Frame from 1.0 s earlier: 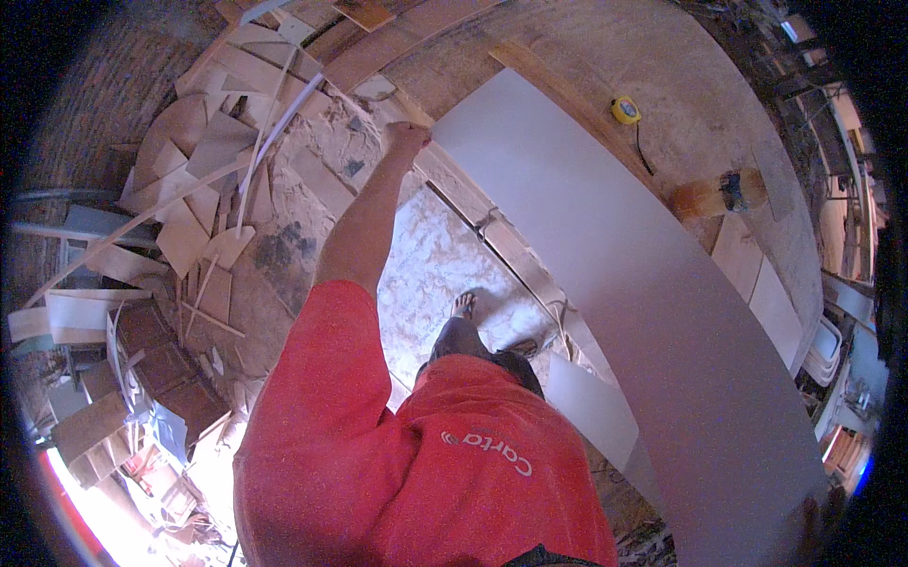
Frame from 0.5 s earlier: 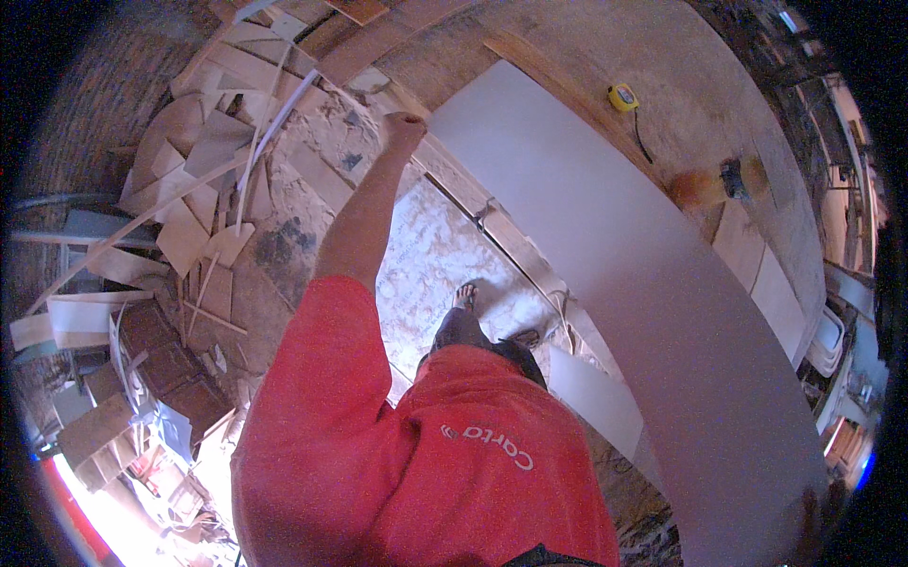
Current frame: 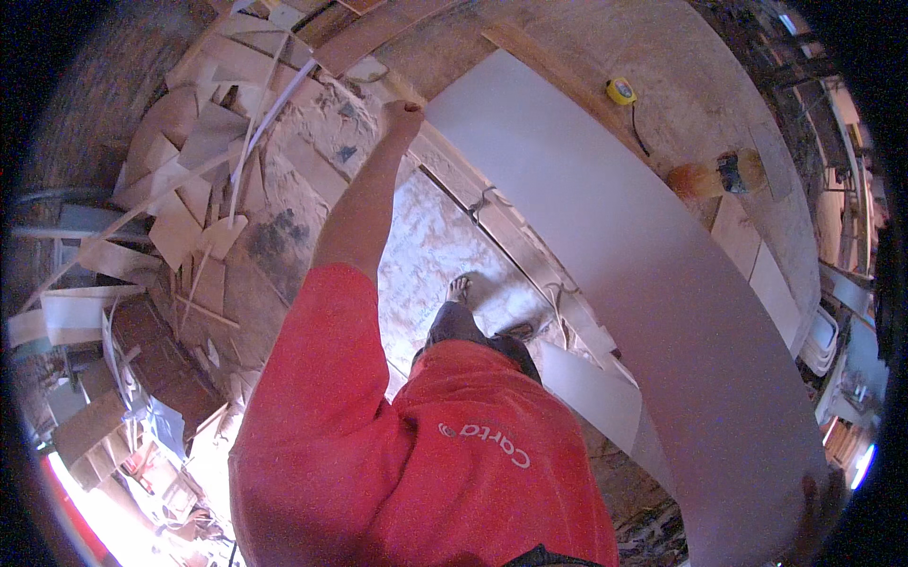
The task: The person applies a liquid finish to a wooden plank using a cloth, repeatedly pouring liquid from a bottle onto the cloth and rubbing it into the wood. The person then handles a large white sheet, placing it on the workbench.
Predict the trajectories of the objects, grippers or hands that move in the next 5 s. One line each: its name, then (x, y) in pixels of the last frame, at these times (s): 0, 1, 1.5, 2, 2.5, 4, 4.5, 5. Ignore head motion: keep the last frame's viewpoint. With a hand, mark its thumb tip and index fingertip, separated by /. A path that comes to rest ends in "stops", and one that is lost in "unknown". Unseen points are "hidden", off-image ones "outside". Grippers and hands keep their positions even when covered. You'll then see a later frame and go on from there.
large white laminate sheet: (653, 276) (657, 278) (650, 282) (651, 286) (660, 313) (700, 438) (692, 475) (681, 506)
left hand: (422, 111)/(417, 113) (532, 216)/(524, 221) (532, 213)/(526, 224) (529, 213)/(517, 219) (561, 206)/(537, 205) (829, 404)/(811, 379) (816, 439)/(798, 417) (779, 453)/(771, 422)
right hand: (818, 474)/(824, 473) (803, 458)/(821, 451) (800, 457)/(819, 447) (796, 447)/(808, 450) (774, 451)/(795, 445) (714, 431)/(711, 407) (686, 518)/(691, 498) outside/(697, 557)

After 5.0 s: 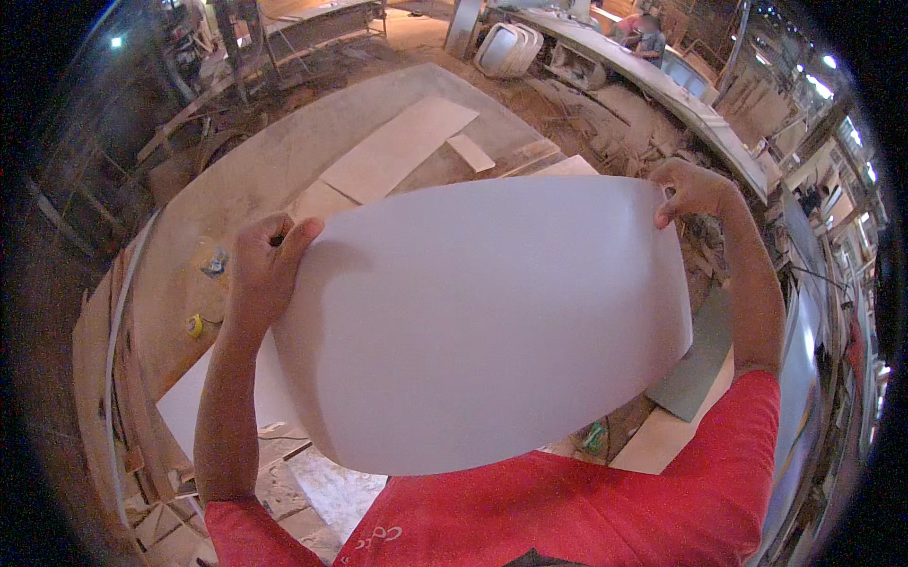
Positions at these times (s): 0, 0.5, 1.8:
large white laminate sheet: (454, 326) (532, 240) (425, 219)
left hand: (318, 217)/(285, 255) (355, 223)/(322, 255) (424, 321)/(422, 328)
right hand: (659, 231)/(651, 202) (672, 131)/(661, 85) (564, 90)/(548, 66)

